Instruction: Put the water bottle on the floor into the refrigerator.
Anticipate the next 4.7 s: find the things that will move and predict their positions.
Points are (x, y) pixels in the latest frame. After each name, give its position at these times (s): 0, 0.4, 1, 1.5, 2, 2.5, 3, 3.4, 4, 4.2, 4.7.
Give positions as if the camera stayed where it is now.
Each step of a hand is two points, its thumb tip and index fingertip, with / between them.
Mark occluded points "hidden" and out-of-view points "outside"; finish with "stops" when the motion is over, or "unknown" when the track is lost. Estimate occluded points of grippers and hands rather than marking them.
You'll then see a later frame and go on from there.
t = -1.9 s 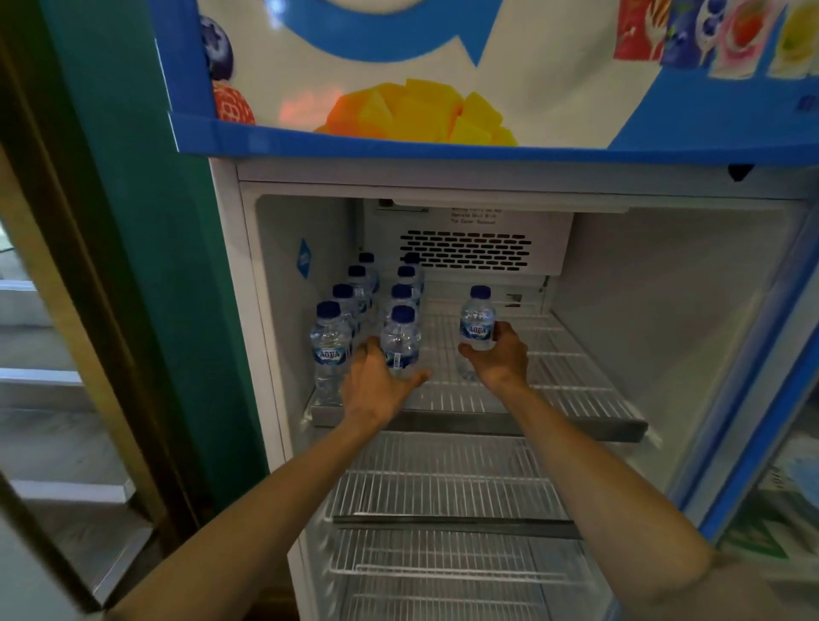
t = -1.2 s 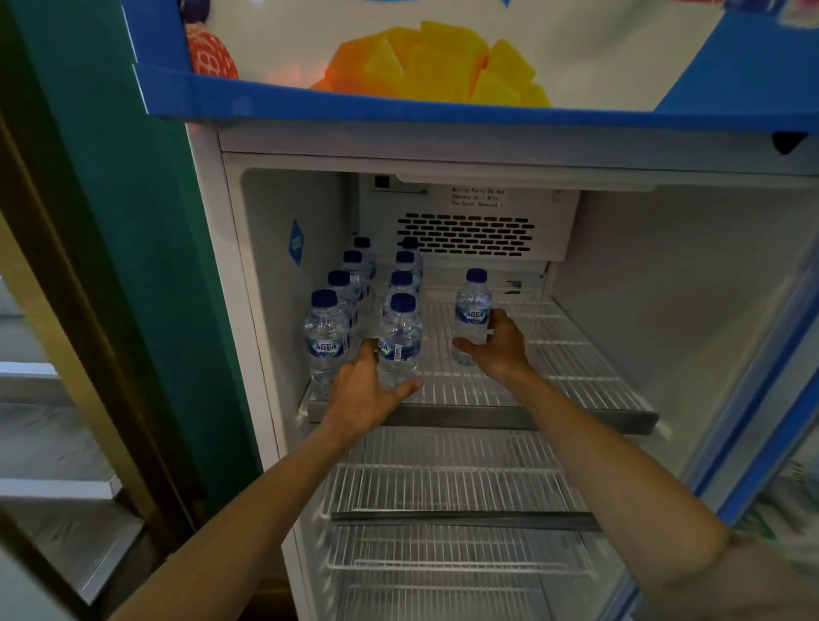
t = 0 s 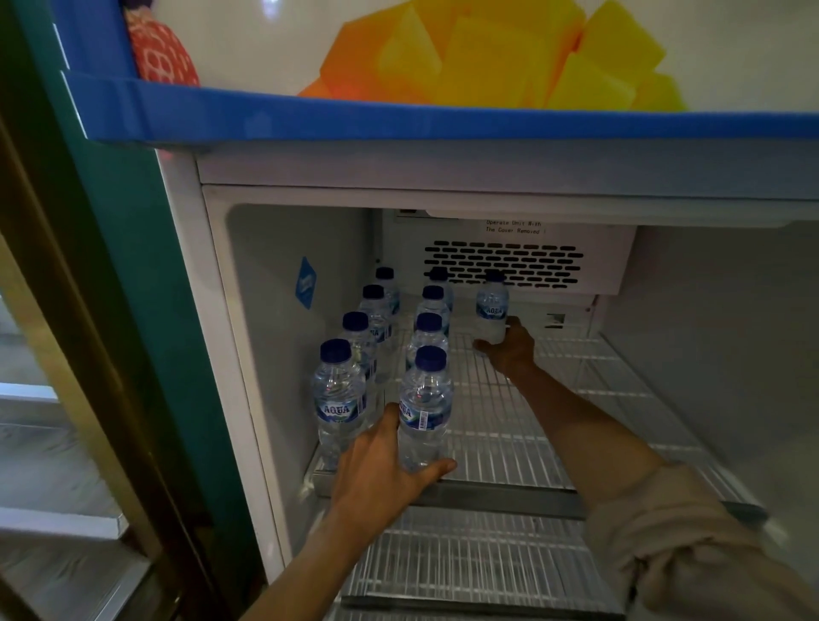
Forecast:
left hand: (458, 461)/(409, 404) (457, 460)/(412, 411) (456, 460)/(410, 409) (457, 461)/(411, 411) (429, 474)/(396, 430) (374, 531)/(378, 492) (382, 533)/(379, 487) (384, 538)/(379, 482) (379, 580)/(376, 492) outside/(379, 545) outside
right hand: (471, 343)/(498, 327) (464, 345)/(494, 324) (468, 340)/(500, 323) (474, 345)/(514, 325) (494, 338)/(491, 330) (394, 429)/(444, 383) (376, 444)/(430, 392) (396, 446)/(428, 401) (412, 468)/(459, 417) (456, 520)/(491, 466) outside

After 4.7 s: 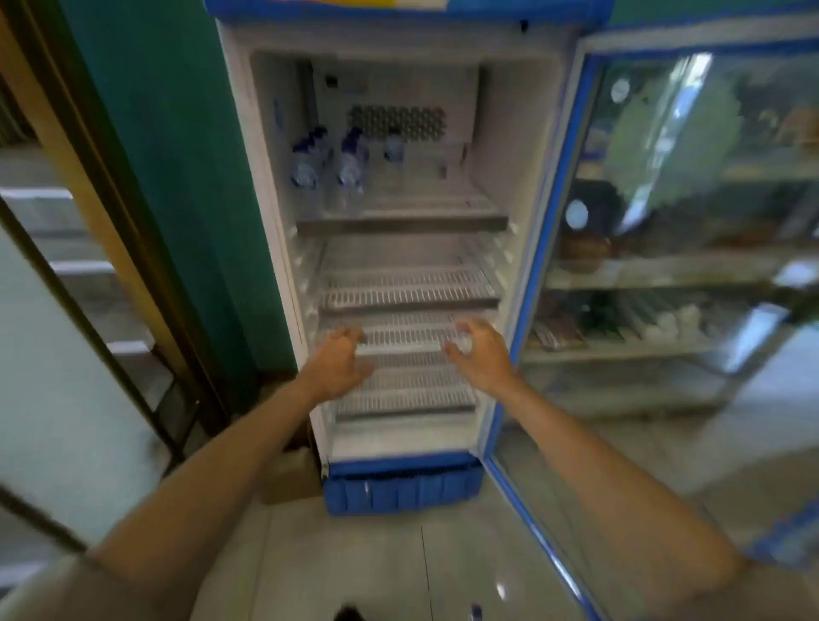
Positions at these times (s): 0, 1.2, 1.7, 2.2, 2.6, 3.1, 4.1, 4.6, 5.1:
small clear water bottle with blue cap: hidden outside outside outside outside outside (491, 546) (409, 300) (392, 181)
small clear water bottle with blue cap: hidden outside outside outside outside outside outside (562, 332) (487, 173)
left hand: (376, 363)/(371, 341) outside outside outside outside outside (528, 574)/(482, 531) (448, 325)/(401, 296) (424, 186)/(385, 192)
right hand: (444, 344)/(456, 327) outside outside outside outside outside (578, 591)/(609, 556) (497, 337)/(527, 304) (459, 208)/(481, 186)

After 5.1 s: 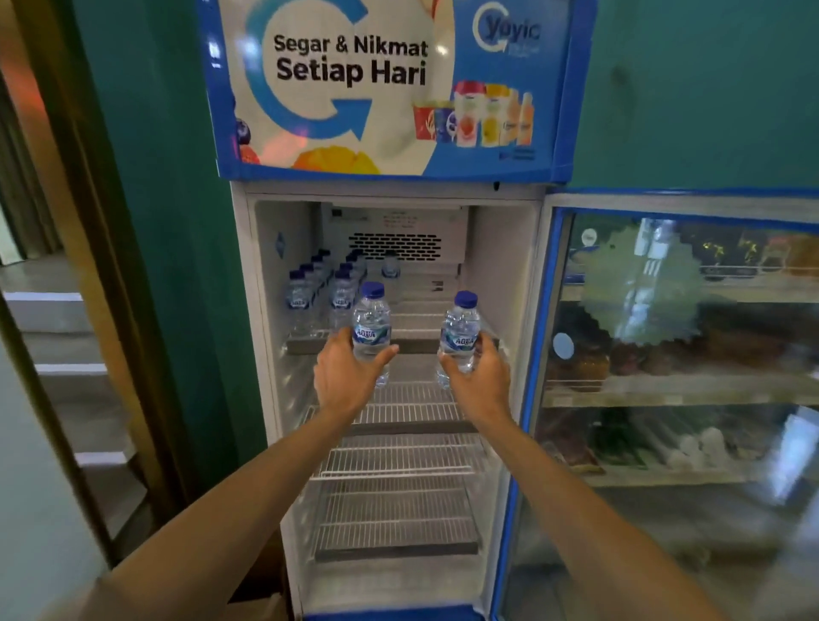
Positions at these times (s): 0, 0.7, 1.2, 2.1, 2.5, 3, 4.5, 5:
small clear water bottle with blue cap: (371, 332) (387, 280) (394, 291) (390, 296) (392, 294) (390, 283) (382, 266) (382, 266)
small clear water bottle with blue cap: (459, 337) (427, 271) (430, 274) (401, 251) (401, 251) (401, 251) (414, 275) (384, 282)
left hand: (401, 340)/(366, 338) (401, 290)/(383, 287) (406, 297)/(388, 296) (396, 322)/(378, 313) (395, 325)/(383, 320) (394, 323)/(383, 317) (393, 326)/(385, 331) (390, 326)/(384, 336)
right hand: (442, 354)/(465, 331) (430, 297)/(449, 284) (428, 302)/(444, 292) (397, 259)/(412, 247) (384, 305)/(394, 290) (384, 292)/(397, 279) (409, 291)/(429, 284) (375, 299)/(396, 287)

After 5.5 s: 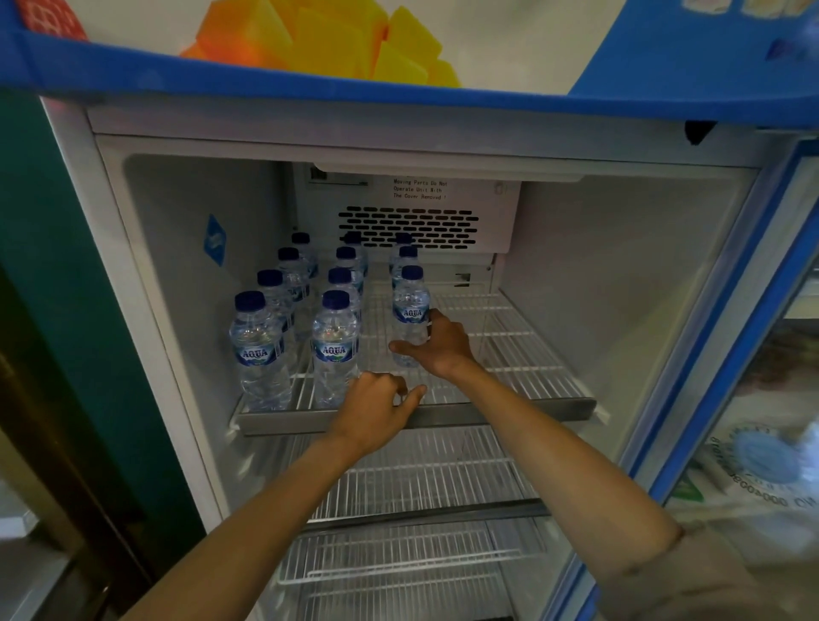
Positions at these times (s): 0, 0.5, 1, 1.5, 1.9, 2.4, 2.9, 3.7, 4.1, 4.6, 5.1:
left hand: (421, 383)/(407, 395) (420, 391)/(396, 415) (419, 468)/(404, 435) outside unknown
right hand: (386, 344)/(416, 317) (403, 340)/(437, 323) (510, 412)/(533, 393) outside unknown

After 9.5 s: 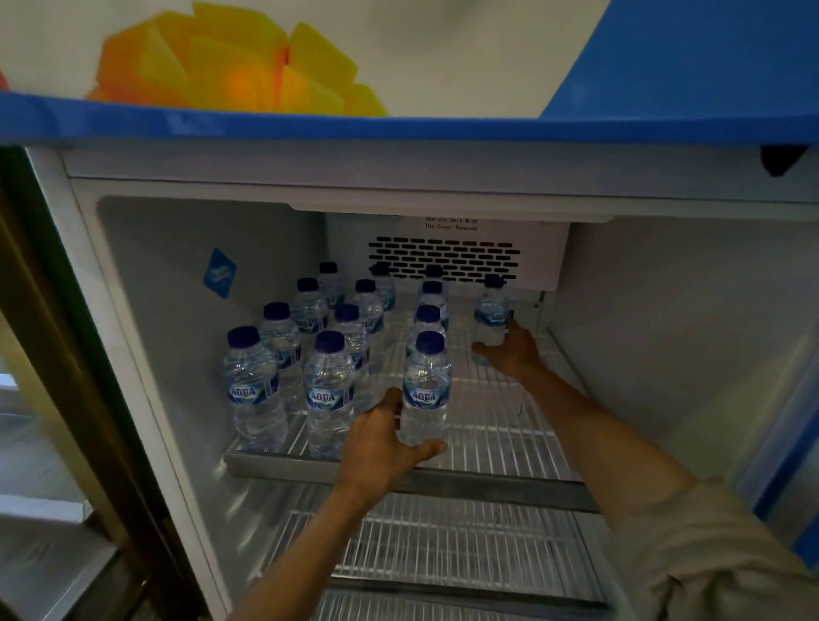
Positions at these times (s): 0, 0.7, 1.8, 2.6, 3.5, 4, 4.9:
left hand: (448, 441)/(415, 396) (451, 442)/(415, 398) (451, 441)/(415, 396) (426, 456)/(390, 412) unknown
right hand: (468, 343)/(494, 324) (463, 336)/(491, 323) (456, 329)/(495, 317) (482, 386)/(513, 367) outside unknown

